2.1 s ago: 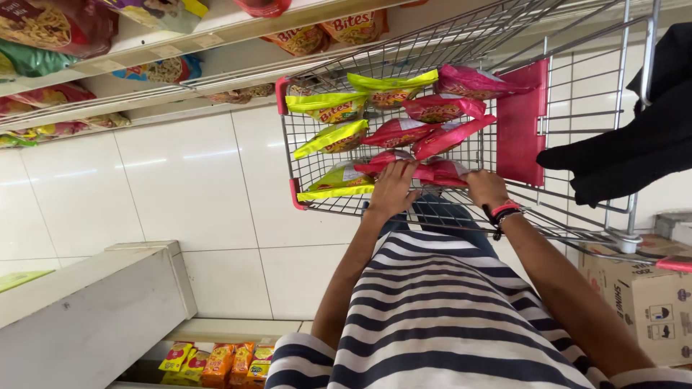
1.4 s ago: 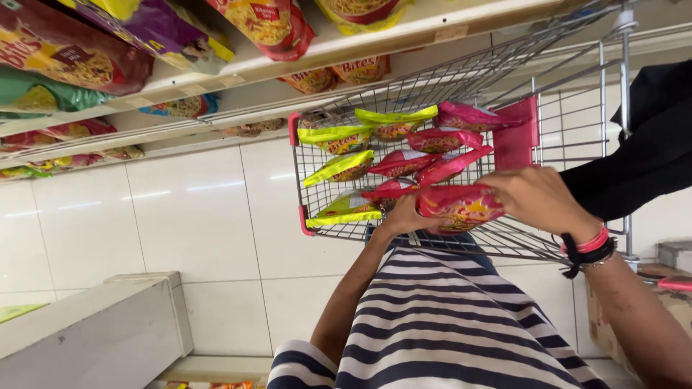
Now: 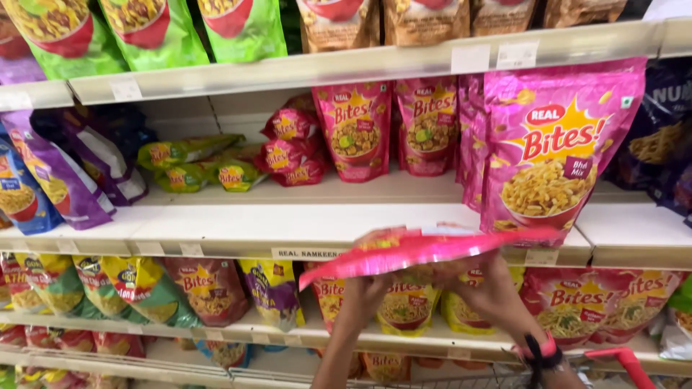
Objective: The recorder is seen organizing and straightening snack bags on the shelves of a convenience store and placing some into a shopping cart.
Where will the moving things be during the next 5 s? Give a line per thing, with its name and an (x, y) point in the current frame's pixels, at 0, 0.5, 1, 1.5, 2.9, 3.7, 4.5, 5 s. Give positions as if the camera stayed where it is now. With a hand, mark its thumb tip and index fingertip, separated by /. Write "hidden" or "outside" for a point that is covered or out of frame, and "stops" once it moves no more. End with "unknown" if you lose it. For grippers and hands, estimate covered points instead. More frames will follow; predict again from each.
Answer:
pink Real Bites Chana Jor Garam bag: (424, 255) (404, 147) (426, 142) (432, 142) (432, 151) (436, 150) (432, 145) (431, 141)
left hand: (397, 265)/(394, 237) (386, 162)/(376, 152) (406, 149)/(389, 138) (410, 144)/(404, 135) (391, 155)/(395, 156) (397, 178)/(397, 174) (399, 194)/(401, 186) (396, 191)/(399, 180)
right hand: (438, 285)/(451, 237) (413, 195)/(439, 155) (430, 176)/(466, 143) (461, 152)/(474, 144) (472, 171)/(468, 167) (472, 179)/(472, 173) (459, 191)/(476, 175) (433, 206)/(467, 180)

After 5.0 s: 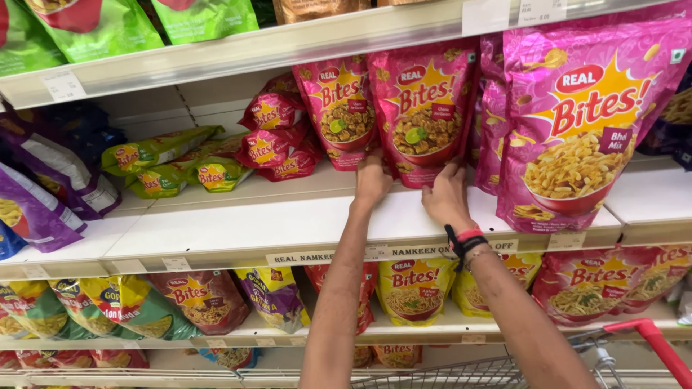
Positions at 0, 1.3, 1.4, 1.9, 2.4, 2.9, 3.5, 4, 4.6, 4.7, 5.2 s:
pink Real Bites Chana Jor Garam bag: (423, 113) hidden hidden hidden hidden hidden (439, 29) hidden hidden hidden hidden
pink Real Bites Chana Jor Garam bag: hidden outside outside outside outside (474, 368) (447, 161) (424, 116) (430, 115) stops
left hand: (385, 172)/(388, 159) outside outside outside outside outside/(396, 334) (423, 241)/(397, 205) (413, 174)/(381, 142) (390, 136)/(387, 130) (383, 131)/(388, 126) (380, 130)/(377, 128)
right hand: (426, 188)/(464, 157) outside outside outside outside outside/(476, 380) (463, 211)/(471, 185) (445, 136)/(452, 119) (490, 134)/(487, 129) (486, 136)/(477, 127) (491, 133)/(480, 128)

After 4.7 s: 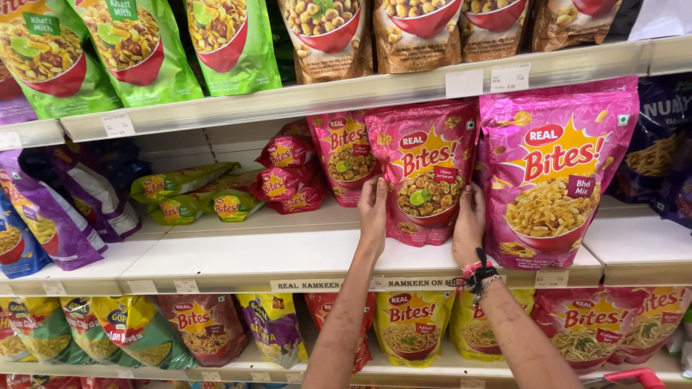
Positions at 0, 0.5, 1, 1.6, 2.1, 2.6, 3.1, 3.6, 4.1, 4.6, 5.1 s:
pink Real Bites Chana Jor Garam bag: (424, 171) (423, 175) (424, 177) (429, 175) (425, 173) (427, 174) (428, 169) (421, 171) (420, 184) stops
left hand: (383, 182)/(388, 178) (381, 181)/(378, 179) (378, 172)/(381, 167) (378, 182)/(389, 179) (387, 223)/(388, 222) (387, 227)/(388, 224) (389, 225)/(388, 216) (412, 230)/(396, 200) (409, 246)/(399, 215) (376, 184)/(366, 171) (386, 139)/(385, 123)
right hand: (469, 189)/(463, 181) (474, 187)/(465, 182) (472, 183)/(466, 175) (482, 197)/(475, 189) (460, 224)/(470, 207) (462, 225)/(469, 217) (451, 235)/(473, 211) (439, 233)/(470, 211) (432, 251)/(475, 224) (431, 231)/(477, 200) (465, 126)/(465, 105)

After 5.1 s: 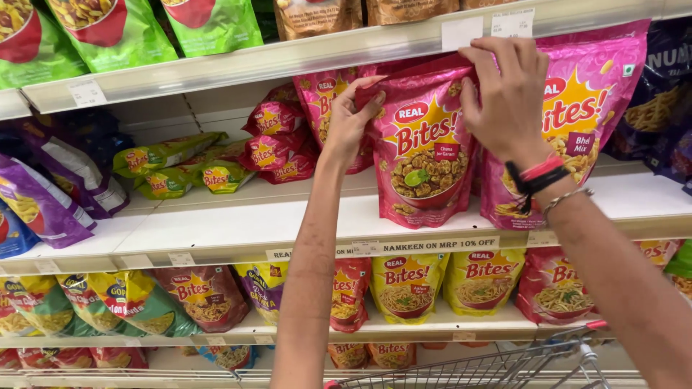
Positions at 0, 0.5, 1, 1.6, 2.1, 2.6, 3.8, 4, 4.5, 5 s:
pink Real Bites Chana Jor Garam bag: (422, 146) (423, 142) (425, 145) (428, 148) (431, 147) (432, 148) (432, 142) (435, 141) (439, 138) (468, 165)
left hand: (385, 97)/(383, 80) (364, 79)/(376, 76) (361, 83)/(367, 94) (369, 143)/(373, 136) (374, 145)/(375, 142) (357, 140)/(370, 137) (401, 152)/(373, 122) (365, 138)/(357, 141) (402, 170)/(388, 156) (426, 338)/(409, 316)
right hand: (470, 81)/(470, 56) (461, 49)/(469, 46) (459, 72)/(465, 47) (497, 130)/(499, 122) (481, 161)/(484, 155) (483, 163)/(490, 155) (459, 174)/(466, 171) (460, 177)/(473, 173) (450, 187)/(486, 171) (468, 351)/(469, 338)

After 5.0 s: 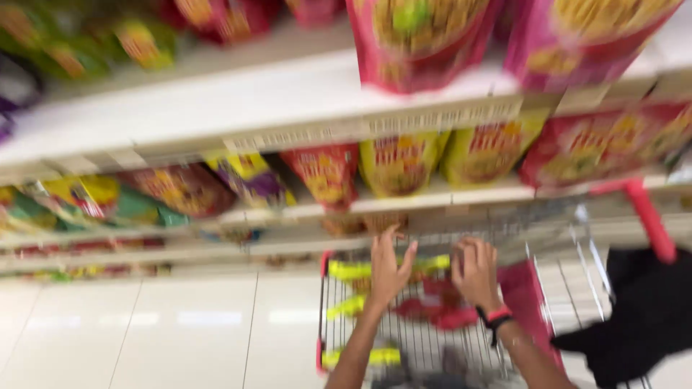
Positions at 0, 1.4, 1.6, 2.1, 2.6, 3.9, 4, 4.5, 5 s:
pink Real Bites Chana Jor Garam bag: (419, 309) (410, 286) (421, 302) (429, 293) (354, 246) (328, 2) outside stops
left hand: (413, 245)/(396, 226) (406, 313)/(382, 288) (428, 326)/(397, 277) (431, 321)/(420, 291) (366, 274)/(347, 245) (324, 31)/(306, 17) (321, 20)/(310, 10) (293, 18)/(299, 20) (280, 20)/(295, 24)
right hand: (456, 256)/(458, 245) (444, 285)/(432, 282) (456, 299)/(445, 291) (463, 270)/(455, 230) (400, 290)/(412, 225) (366, 61)/(402, 28) (375, 46)/(418, 35) (413, 21)/(414, 12) (416, 28)/(405, 23)

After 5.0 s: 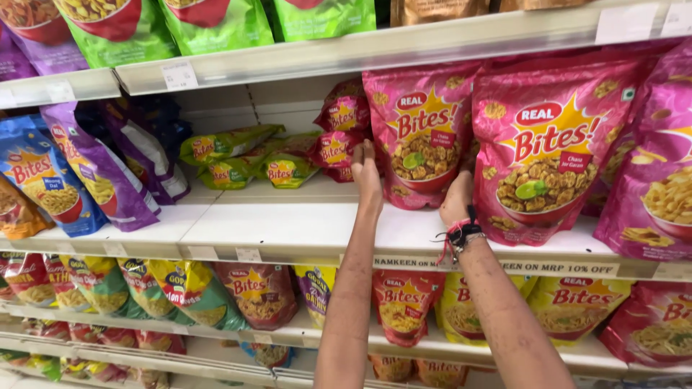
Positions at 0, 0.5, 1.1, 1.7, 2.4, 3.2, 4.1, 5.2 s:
left hand: (368, 142)/(377, 145) (374, 148)/(379, 149) (381, 190)/(382, 179) (371, 190)/(379, 181) (371, 193)/(378, 183) (379, 234)/(366, 212) outside outside
right hand: (472, 158)/(460, 152) (460, 171)/(457, 168) (465, 169)/(466, 167) (454, 176)/(470, 158) (435, 194)/(444, 176) (440, 244)/(454, 201) outside outside

